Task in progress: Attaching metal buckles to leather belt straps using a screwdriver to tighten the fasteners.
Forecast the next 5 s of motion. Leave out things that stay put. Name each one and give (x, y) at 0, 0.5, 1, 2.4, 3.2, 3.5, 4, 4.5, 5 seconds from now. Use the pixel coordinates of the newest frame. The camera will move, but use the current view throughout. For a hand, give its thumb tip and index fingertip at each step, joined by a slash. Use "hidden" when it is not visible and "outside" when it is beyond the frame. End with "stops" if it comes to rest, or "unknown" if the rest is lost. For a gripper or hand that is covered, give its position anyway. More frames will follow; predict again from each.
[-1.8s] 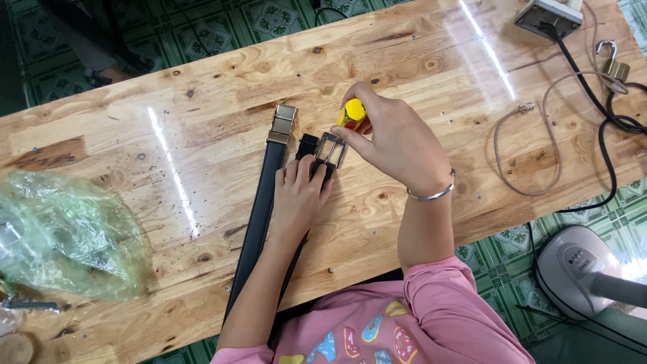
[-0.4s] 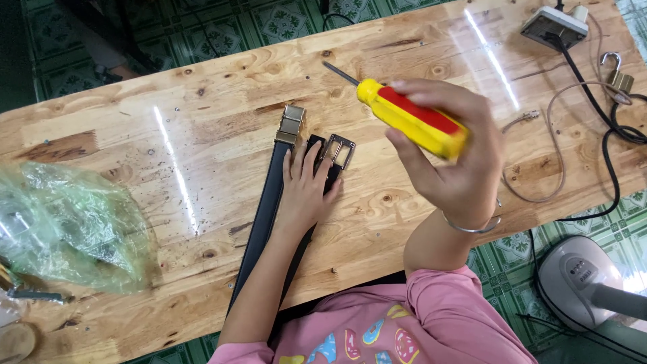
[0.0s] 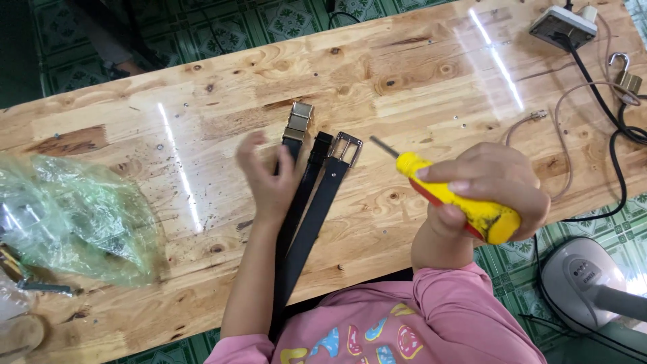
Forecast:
yellow and red screwdriver: (445, 192) (334, 132) (311, 127) (323, 129) (317, 129) (317, 131) (315, 130) (325, 130) (315, 130)
left hand: (284, 149)/(268, 136) (291, 149)/(288, 135) (302, 153)/(291, 129) (303, 151)/(291, 126) (302, 151)/(291, 125) (302, 152)/(291, 126) (301, 151)/(290, 126) (302, 151)/(281, 130) (302, 152)/(281, 133)
right hand: (450, 216)/(474, 189) (317, 147)/(332, 115) (301, 141)/(305, 118) (321, 141)/(316, 118) (316, 142)/(308, 122) (316, 142)/(308, 122) (315, 144)/(307, 122) (326, 142)/(316, 121) (315, 142)/(307, 119)

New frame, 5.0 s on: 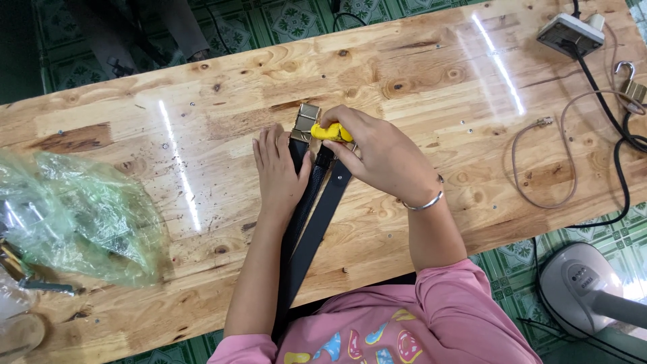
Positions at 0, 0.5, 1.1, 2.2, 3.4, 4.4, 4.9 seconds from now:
yellow and red screwdriver: (329, 132) (319, 132) (364, 134) (337, 179) (344, 168) (311, 168) (307, 170)
black belt with gold buckle: (297, 159) (296, 159) (300, 156) (299, 175) stops
left hand: (309, 153)/(288, 134) (310, 153)/(289, 134) (309, 154)/(306, 128) (273, 145)/(274, 133) stops
right hand: (328, 145)/(321, 121) (317, 143)/(311, 122) (360, 141)/(363, 104) (329, 194)/(319, 171) (338, 176)/(333, 152) (302, 181)/(312, 167) (296, 183)/(304, 166)

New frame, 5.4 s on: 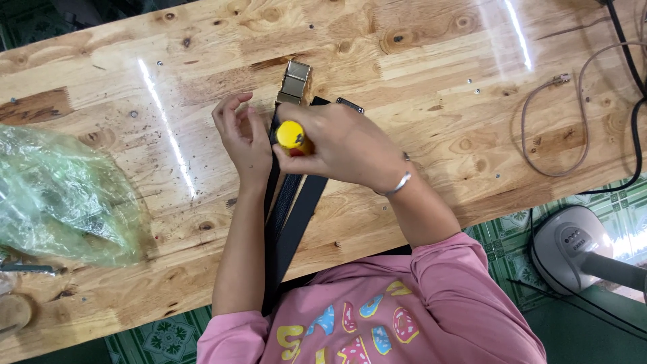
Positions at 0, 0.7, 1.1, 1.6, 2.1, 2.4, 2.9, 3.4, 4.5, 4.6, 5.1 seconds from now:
yellow and red screwdriver: (294, 139) (298, 131) (298, 133) (306, 123) (308, 119) (301, 127) (410, 122) (540, 67) (362, 166) (367, 162) (413, 140)
left hand: (250, 111)/(251, 97) (249, 110)/(250, 98) (248, 110)/(249, 97) (250, 110)/(251, 97) (249, 104)/(247, 105) (247, 106)/(250, 97) (275, 113)/(268, 98) (316, 131)/(300, 96) (322, 134)/(319, 115) (321, 134)/(317, 113) (319, 135)/(308, 120)
right hand: (279, 156)/(284, 132) (281, 148)/(293, 126) (282, 151)/(294, 131) (291, 140)/(296, 119) (287, 143)/(298, 111) (279, 145)/(293, 126) (386, 115)/(394, 100) (483, 88)/(505, 82) (401, 206)/(345, 185) (407, 207)/(349, 175) (396, 173)/(382, 147)

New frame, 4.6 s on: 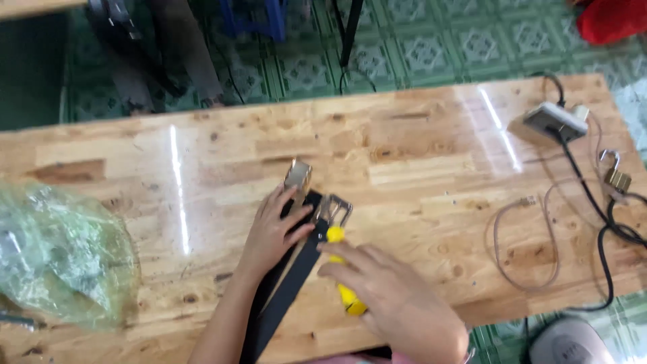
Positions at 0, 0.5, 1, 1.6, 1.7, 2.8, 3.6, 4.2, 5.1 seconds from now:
yellow and red screwdriver: (342, 265) (370, 263) (383, 184) (368, 188) (368, 188) (345, 160) (341, 158) (374, 157) (370, 153)
left hand: (311, 226)/(310, 208) (309, 227)/(301, 213) (311, 227)/(300, 210) (311, 225)/(288, 218) (312, 225)/(288, 218) (312, 220)/(294, 220) (314, 220)/(296, 223) (316, 225)/(305, 220) (316, 224)/(315, 215)
right hand: (374, 312)/(323, 276) (355, 288)/(345, 265) (398, 174)/(388, 176) (375, 177)/(375, 180) (374, 177)/(375, 179) (345, 140)/(345, 145) (347, 136)/(346, 147) (389, 137)/(371, 140) (388, 134)/(372, 139)

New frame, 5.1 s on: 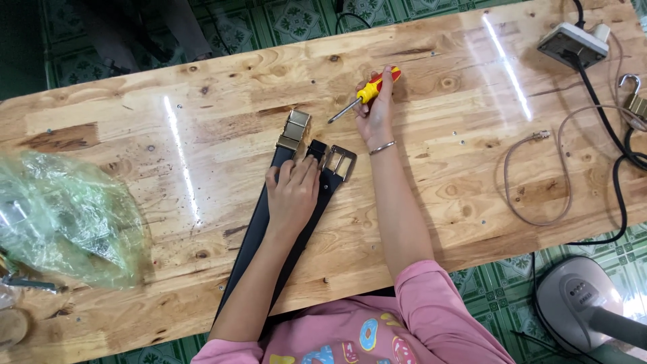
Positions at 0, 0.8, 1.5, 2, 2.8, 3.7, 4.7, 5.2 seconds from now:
black belt with gold buckle: (277, 167) (283, 164) (244, 175) (241, 176) (217, 193) (221, 184) (232, 179) (270, 170)
left hand: (318, 170)/(316, 161) (296, 157)/(279, 136) (229, 146)/(235, 129) (221, 147)/(226, 124) (186, 152)/(198, 134) (182, 143)/(200, 137) (204, 142)/(205, 121) (279, 161)/(276, 132)

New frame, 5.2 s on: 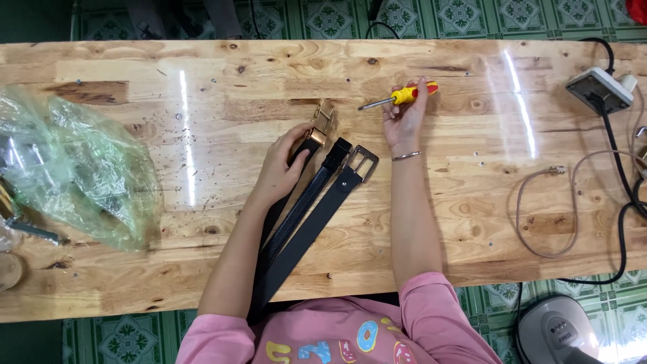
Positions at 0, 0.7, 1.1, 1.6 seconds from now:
black belt with gold buckle: (299, 159) (314, 151) (307, 155) (308, 155)
left hand: (309, 152)/(313, 123) (313, 155)/(322, 128) (322, 153)/(300, 139) (322, 150)/(302, 145)

